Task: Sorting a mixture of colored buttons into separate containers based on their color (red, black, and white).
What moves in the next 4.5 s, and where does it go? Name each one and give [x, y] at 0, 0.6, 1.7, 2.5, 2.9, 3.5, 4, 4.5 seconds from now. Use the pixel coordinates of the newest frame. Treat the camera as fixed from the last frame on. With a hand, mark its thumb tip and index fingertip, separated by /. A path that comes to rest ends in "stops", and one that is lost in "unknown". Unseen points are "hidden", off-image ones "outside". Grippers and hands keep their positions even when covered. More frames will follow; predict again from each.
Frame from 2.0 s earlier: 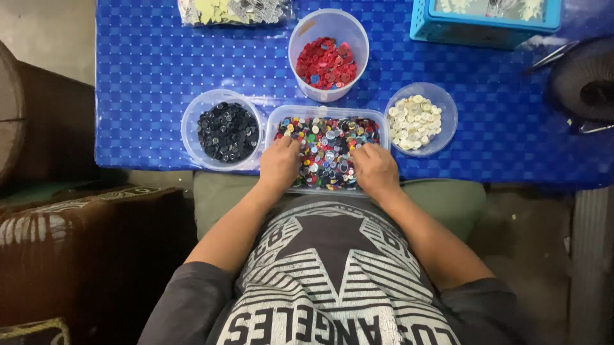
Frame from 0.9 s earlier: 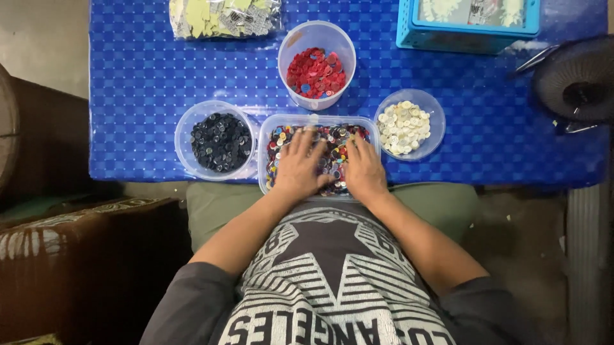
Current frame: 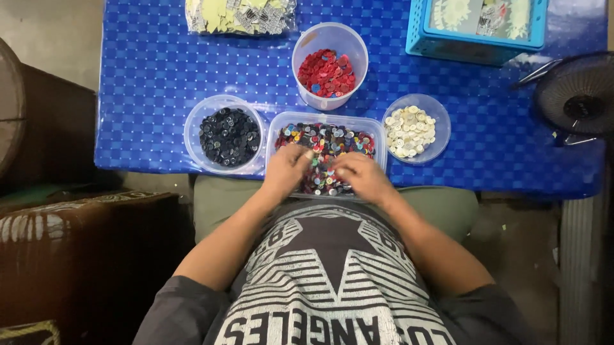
left hand: [309, 153]/[310, 154] [313, 182]/[312, 174] [305, 160]/[309, 152] [308, 150]/[308, 149] [303, 154]/[302, 154] [296, 152]/[298, 147] [306, 155]/[305, 154] [304, 152]/[306, 150]
right hand: [338, 171]/[334, 171] [339, 184]/[340, 183] [343, 171]/[343, 164] [345, 168]/[345, 158] [345, 168]/[344, 160] [348, 166]/[345, 154] [332, 155]/[330, 153] [352, 157]/[353, 156]

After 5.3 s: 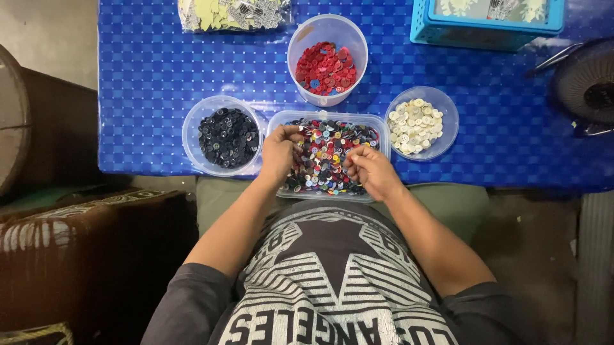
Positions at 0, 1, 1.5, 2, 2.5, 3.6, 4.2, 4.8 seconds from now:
small bunch of red buttons: hidden hidden hidden [341, 144] [325, 146] [343, 107] hidden hidden
left hand: [289, 147]/[298, 130] [308, 152]/[304, 154] [300, 155]/[298, 147] [307, 159]/[305, 157] [310, 144]/[314, 147] [301, 153]/[297, 150] [317, 171]/[312, 160] [303, 161]/[309, 153]
right hand: [353, 156]/[350, 154] [346, 152]/[343, 152] [321, 147]/[319, 145] [343, 143]/[342, 145] [330, 148]/[331, 149] [384, 84]/[349, 75] [349, 165]/[345, 149] [348, 165]/[346, 151]

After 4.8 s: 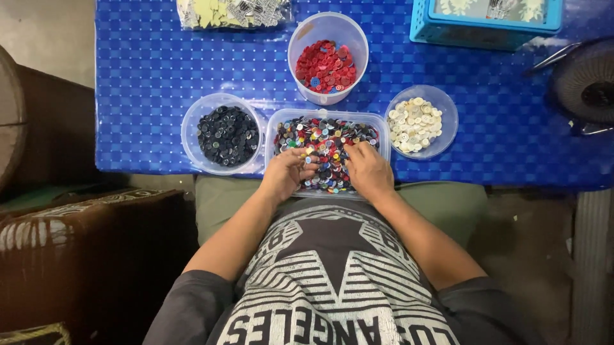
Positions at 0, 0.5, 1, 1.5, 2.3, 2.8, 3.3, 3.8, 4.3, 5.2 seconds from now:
left hand: [302, 159]/[308, 151] [319, 160]/[316, 154] [318, 155]/[320, 156] [288, 143]/[311, 155] [307, 154]/[307, 151] [304, 153]/[305, 150] [301, 154]/[303, 152] [306, 150]/[306, 150] [308, 155]/[306, 153] [303, 146]/[302, 142]
right hand: [347, 163]/[345, 149] [347, 161]/[345, 148] [346, 161]/[345, 149] [346, 161]/[346, 150] [346, 160]/[344, 150] [326, 155]/[334, 147] [354, 148]/[356, 147] [333, 161]/[331, 153] [334, 155]/[333, 155] [340, 176]/[346, 181]

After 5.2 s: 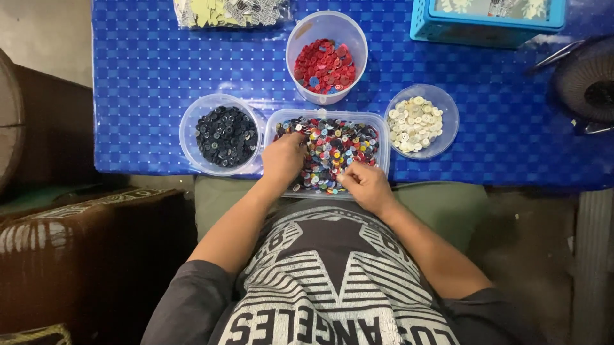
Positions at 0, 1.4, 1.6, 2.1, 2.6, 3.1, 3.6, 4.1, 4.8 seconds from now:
small bunch of black buttons: hidden hidden hidden hidden hidden [314, 156] [312, 154] [305, 161] [242, 125]
small bunch of red buttons: hidden hidden hidden hidden hidden [310, 168] [311, 167] [349, 177] [355, 166]
left hand: [302, 147]/[301, 143] [310, 159]/[315, 165] [326, 172]/[323, 179] [333, 151]/[332, 147] [337, 151]/[328, 144] [286, 133]/[324, 142] [288, 139]/[318, 136] [289, 141]/[317, 144] [237, 105]/[242, 105]
right hand: [339, 178]/[345, 182] [333, 172]/[334, 173] [329, 181]/[329, 180] [349, 174]/[353, 174] [346, 171]/[356, 176] [348, 172]/[351, 173] [336, 169]/[342, 167] [351, 154]/[347, 164] [356, 152]/[343, 152]

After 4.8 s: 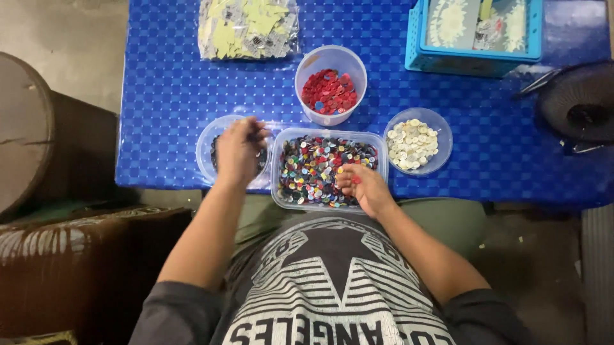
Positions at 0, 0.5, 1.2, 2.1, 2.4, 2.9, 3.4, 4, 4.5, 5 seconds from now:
left hand: [250, 119]/[255, 120] [242, 145]/[227, 134] [315, 191]/[313, 169] [314, 180]/[311, 175] stops
right hand: [357, 166]/[345, 166] [379, 154]/[345, 160] [344, 157]/[346, 143] [346, 177]/[343, 174] [367, 167]/[357, 159] [363, 172]/[356, 166] [358, 147]/[361, 150] [360, 164]/[355, 165] [369, 164]/[357, 170] [354, 175]/[347, 167]

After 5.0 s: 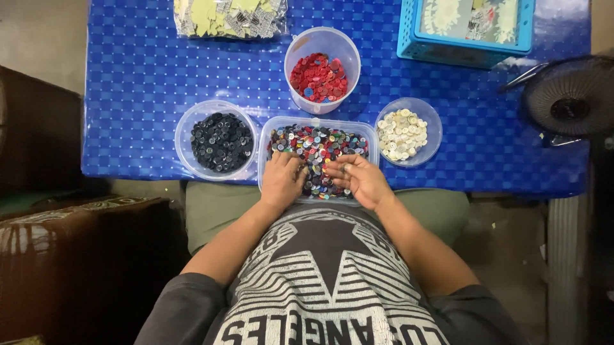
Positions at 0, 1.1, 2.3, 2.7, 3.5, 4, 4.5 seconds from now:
small bunch of dark buttons: hidden hidden [299, 165] [303, 176] [309, 174] stops
left hand: [305, 169]/[302, 165] [298, 155]/[294, 145] [295, 151]/[309, 151] [308, 161]/[310, 164] [314, 167]/[319, 162] [304, 154]/[319, 162] [294, 149]/[318, 158]
right hand: [345, 167]/[338, 158] [337, 182]/[330, 167] [337, 178]/[330, 172] [338, 177]/[333, 175] [357, 162]/[339, 159] [335, 105]/[328, 93] [314, 157]/[311, 151]

